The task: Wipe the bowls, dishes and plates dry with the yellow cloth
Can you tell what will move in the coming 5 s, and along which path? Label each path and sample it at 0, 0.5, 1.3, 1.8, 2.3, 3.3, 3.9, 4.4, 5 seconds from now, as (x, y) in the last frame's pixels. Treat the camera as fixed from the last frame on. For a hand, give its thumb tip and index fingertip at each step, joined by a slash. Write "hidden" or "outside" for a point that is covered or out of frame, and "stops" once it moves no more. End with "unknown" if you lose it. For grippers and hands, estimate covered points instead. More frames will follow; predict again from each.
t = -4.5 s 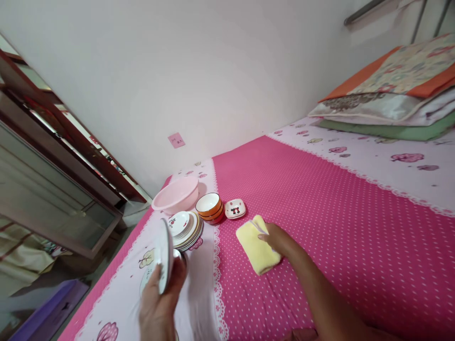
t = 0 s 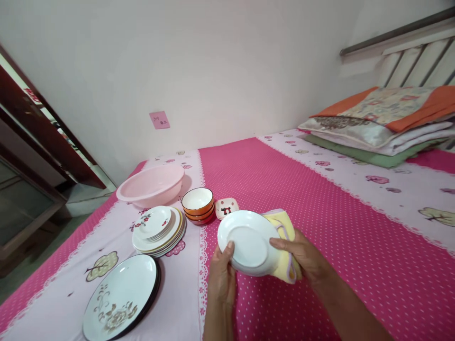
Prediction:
yellow cloth: (284, 246) (282, 231) (256, 222) (260, 254) (238, 244) (236, 256) (268, 236) (282, 244) (238, 300)
white floral plate with dark rim: (248, 243) (248, 250) (251, 254) (243, 259) (246, 262) (244, 248) (236, 244) (240, 237) (233, 261)
left hand: (232, 239)/(230, 230) (246, 251)/(236, 233) (254, 254)/(242, 236) (219, 245)/(233, 237) (226, 249)/(230, 236) (215, 247)/(227, 234) (209, 245)/(221, 230) (217, 240)/(225, 230) (222, 247)/(232, 244)
right hand: (269, 238)/(258, 226) (280, 221)/(276, 224) (260, 233)/(254, 216) (267, 266)/(248, 256) (242, 259)/(225, 243) (235, 266)/(219, 251) (263, 224)/(259, 227) (268, 235)/(265, 224) (250, 299)/(240, 301)

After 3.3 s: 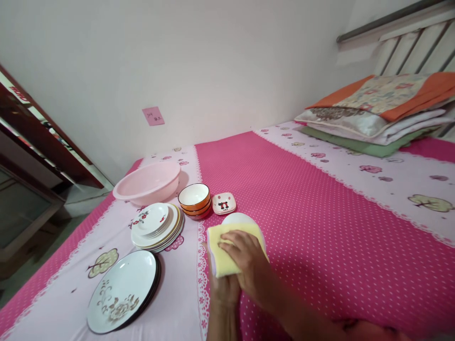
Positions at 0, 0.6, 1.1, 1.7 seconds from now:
yellow cloth: (232, 248) (263, 228) (275, 235) (235, 289)
white floral plate with dark rim: (240, 241) (233, 237) (235, 230) (230, 253)
left hand: (212, 241)/(224, 228) (206, 239)/(218, 224) (213, 234)/(221, 224) (219, 240)/(229, 237)
right hand: (231, 257)/(215, 245) (258, 217)/(254, 220) (261, 227)/(259, 217) (246, 288)/(236, 290)

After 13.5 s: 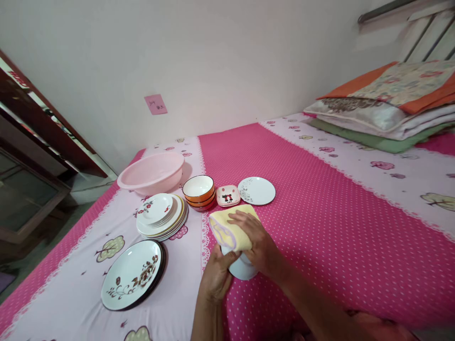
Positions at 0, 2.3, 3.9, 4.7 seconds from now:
yellow cloth: (232, 228) (218, 240) (236, 220) (248, 244)
white floral plate with dark rim: (240, 256) (239, 242) (234, 241) (192, 232)
left hand: (234, 242)/(228, 226) (211, 237)/(216, 226) (218, 236)/(223, 226) (174, 234)/(176, 221)
right hand: (238, 243)/(228, 224) (219, 252)/(210, 240) (239, 229)/(233, 218) (248, 228)/(243, 228)

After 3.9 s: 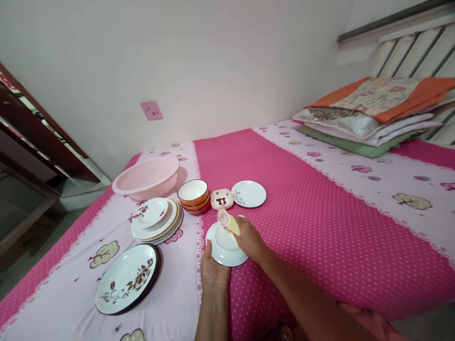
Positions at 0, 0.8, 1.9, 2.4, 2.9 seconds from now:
yellow cloth: (229, 223) (239, 245) (244, 246) stops
white floral plate with dark rim: (227, 243) (186, 235) (253, 214) (253, 198) (249, 193)
left hand: (212, 239)/(216, 229) (169, 236)/(171, 224) (241, 236)/(233, 220) (219, 229)/(219, 227) (211, 229)/(213, 228)
right hand: (231, 232)/(226, 221) (239, 230)/(235, 230) (269, 213)/(264, 210) (263, 201)/(264, 199) (261, 205)/(265, 197)

